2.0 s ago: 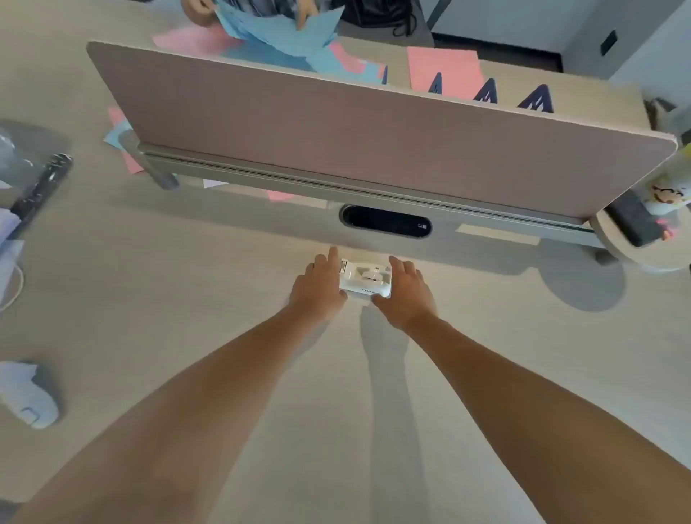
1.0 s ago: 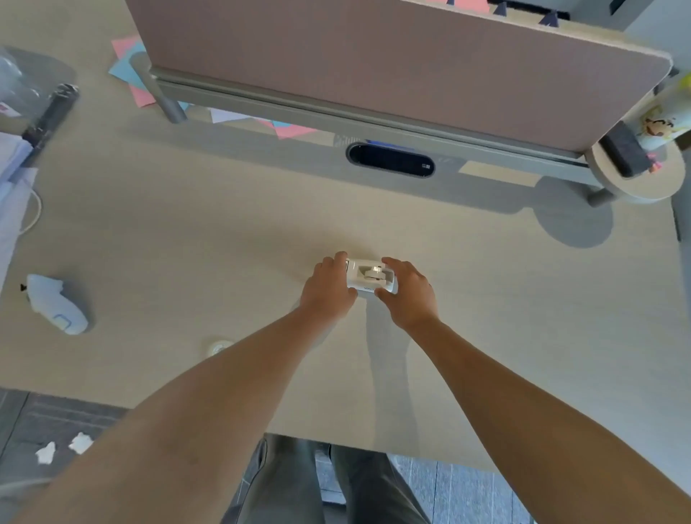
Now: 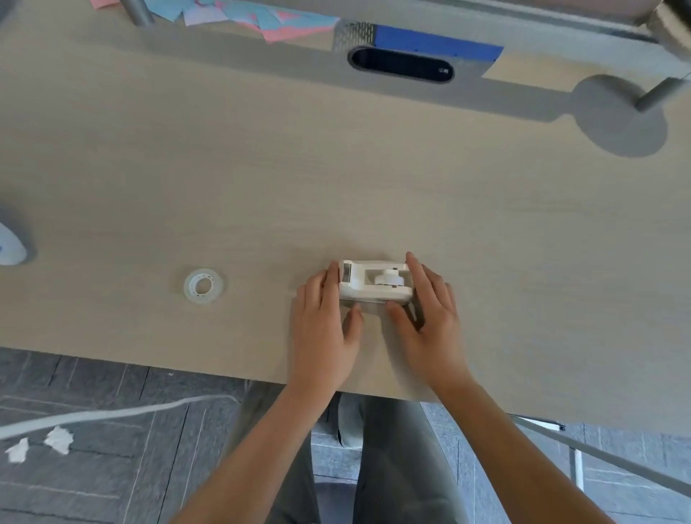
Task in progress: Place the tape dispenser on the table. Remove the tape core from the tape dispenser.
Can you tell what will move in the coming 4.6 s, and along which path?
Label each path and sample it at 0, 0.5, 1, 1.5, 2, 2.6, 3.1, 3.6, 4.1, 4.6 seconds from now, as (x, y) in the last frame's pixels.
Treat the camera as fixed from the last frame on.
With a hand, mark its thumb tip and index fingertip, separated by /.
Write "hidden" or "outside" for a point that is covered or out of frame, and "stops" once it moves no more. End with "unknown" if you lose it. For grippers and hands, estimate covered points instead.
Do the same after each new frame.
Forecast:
white tape dispenser: (375, 282) (363, 339) stops
white plastic tape core hub: (390, 278) (391, 283) (391, 283) (394, 284) (398, 285) (350, 338) (321, 349) (308, 354) stops
nearly empty white tape ring: (390, 277) (391, 280) (391, 280) (389, 285) (399, 280) (352, 329) (324, 337) (312, 339) (313, 341) (313, 334)
left hand: (355, 305)/(333, 267) (361, 324)/(334, 272) (365, 329)/(354, 284) (364, 328)/(362, 283) (364, 325)/(361, 283) (336, 352)/(340, 339) (309, 362)/(310, 352) (299, 356)/(300, 343) (300, 370)/(305, 358) (297, 367)/(303, 351)
right hand: (395, 305)/(414, 257) (393, 307)/(412, 266) (391, 314)/(410, 272) (378, 293)/(376, 283) (410, 285)/(406, 286) (366, 336)/(357, 329) (332, 353)/(329, 344) (313, 384)/(310, 362) (318, 372)/(311, 357) (318, 367)/(309, 354)

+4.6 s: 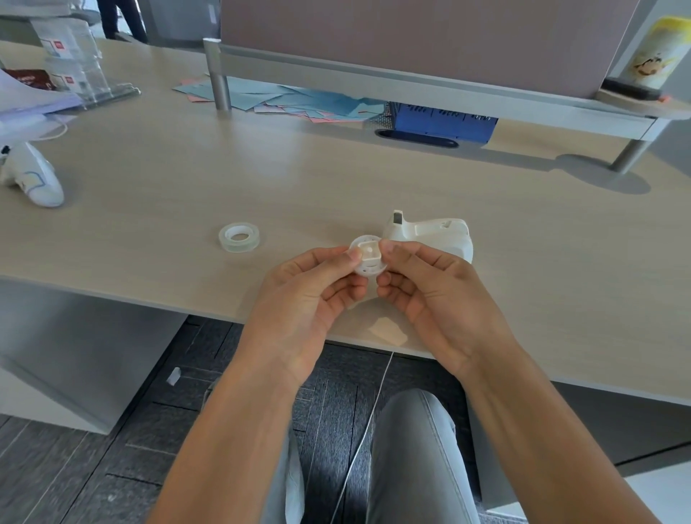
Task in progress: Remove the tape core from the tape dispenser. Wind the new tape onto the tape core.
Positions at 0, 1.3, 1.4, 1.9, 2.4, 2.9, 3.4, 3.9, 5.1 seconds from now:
white plastic tape core hub: (368, 254) (374, 243) (365, 241) (323, 243) (357, 233) (414, 231) (385, 226) (384, 228) (409, 225)
nearly empty white tape ring: (368, 255) (355, 272) (346, 274) (346, 274) (346, 274) hidden hidden hidden hidden
full clear tape roll: (240, 237) (240, 237) (240, 237) (240, 236) (292, 215) (395, 225) (369, 224) (368, 223) (395, 224)
left hand: (359, 256)/(361, 256) (346, 246)/(341, 254) (314, 242)/(315, 244) (221, 250)/(238, 232) (287, 219)/(292, 213) (387, 216)/(403, 225) (364, 233)/(379, 225) (372, 226)/(383, 218) (399, 241)/(410, 219)
right hand: (385, 253)/(370, 251) (385, 238)/(373, 228) (376, 235)/(364, 226) (329, 237)/(324, 229) (366, 229)/(360, 217) (414, 248)/(424, 219) (398, 227)/(401, 213) (402, 234)/(391, 215) (420, 230)/(415, 206)

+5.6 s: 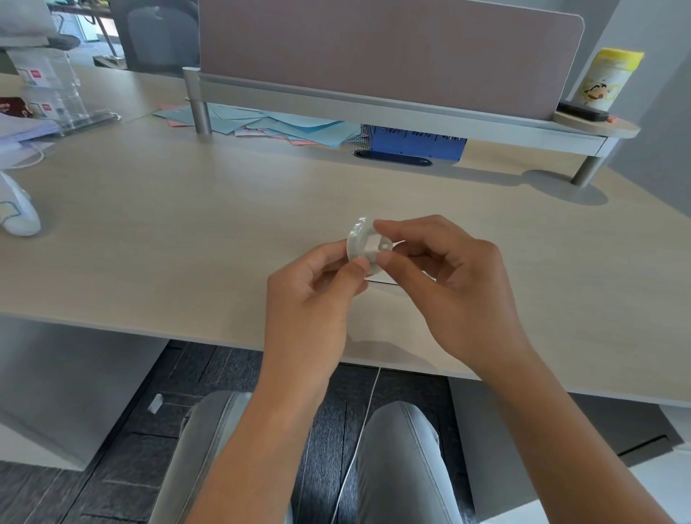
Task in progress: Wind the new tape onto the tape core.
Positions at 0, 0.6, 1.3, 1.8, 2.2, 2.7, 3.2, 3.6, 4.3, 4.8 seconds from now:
white plastic tape core hub: (377, 247) (374, 248) (373, 258) (374, 259) (376, 261) (378, 265) (381, 268) (380, 264) (415, 246) (442, 255)
full clear tape roll: (365, 245) (367, 248) (370, 256) (372, 258) (374, 260) (376, 263) (379, 267) (378, 263) (415, 244) (439, 254)
left hand: (366, 259)/(375, 240) (357, 261)/(370, 246) (369, 256)/(363, 253) (372, 256)/(367, 255) (374, 258)/(368, 256) (371, 263)/(370, 260) (368, 266)/(371, 262) (370, 262)/(371, 259) (374, 265)/(386, 248) (424, 254)/(427, 239)
right hand: (387, 253)/(381, 226) (387, 249)/(389, 229) (391, 262)/(386, 254) (389, 261)/(388, 255) (390, 264)/(390, 257) (392, 265)/(387, 260) (404, 273)/(388, 262) (395, 265)/(389, 257) (410, 254)/(408, 242) (442, 257)/(438, 252)

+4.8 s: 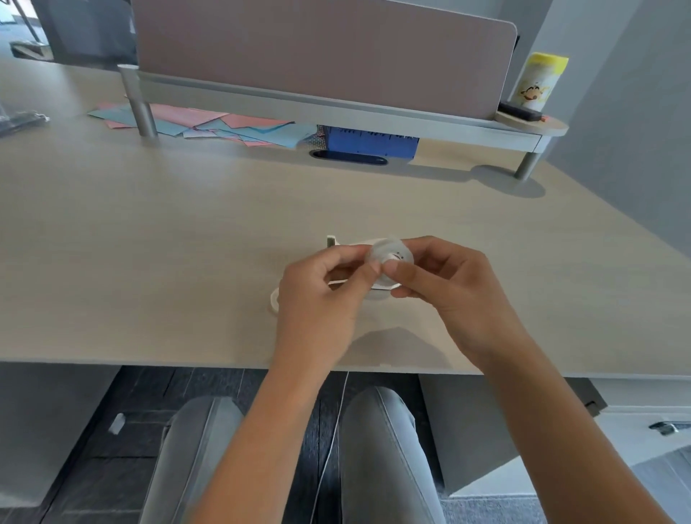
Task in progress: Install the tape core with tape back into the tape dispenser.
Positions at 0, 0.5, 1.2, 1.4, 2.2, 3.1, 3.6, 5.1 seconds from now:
white plastic tape core hub: (392, 261) (394, 235) (383, 245) (382, 244) (380, 246) (376, 250) (373, 252) hidden
full clear tape roll: (390, 261) (394, 233) (383, 241) (383, 241) (380, 242) (370, 246) (371, 247) (376, 243)
left hand: (375, 262)/(377, 249) (369, 266)/(311, 225) (369, 269)/(322, 232) (370, 268)/(322, 233) (369, 267)/(322, 233) (370, 268)/(311, 230) (358, 263)/(332, 225) (358, 226)/(364, 233)
right hand: (393, 264)/(390, 258) (398, 232)/(396, 228) (383, 243)/(387, 237) (382, 241)/(384, 236) (378, 246)/(380, 236) (375, 246)/(370, 240) (391, 246)/(388, 229) (381, 243)/(384, 243)

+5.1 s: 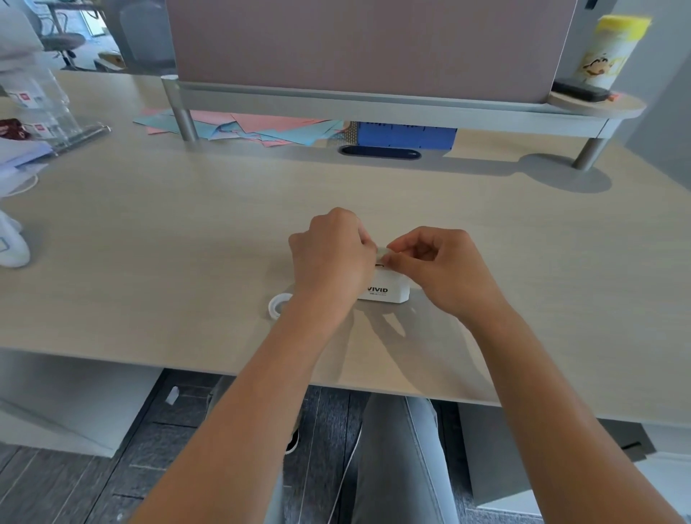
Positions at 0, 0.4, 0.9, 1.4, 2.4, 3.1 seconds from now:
left hand: (362, 238)/(370, 245) (367, 242)/(365, 252) (358, 241)/(364, 239) (334, 242)/(322, 248) (296, 246)/(294, 240) (279, 252)/(289, 238)
right hand: (387, 256)/(391, 255) (382, 254)/(387, 250) (380, 256)/(386, 251) (373, 254)/(370, 248) (353, 232)/(352, 242) (335, 244)/(345, 244)

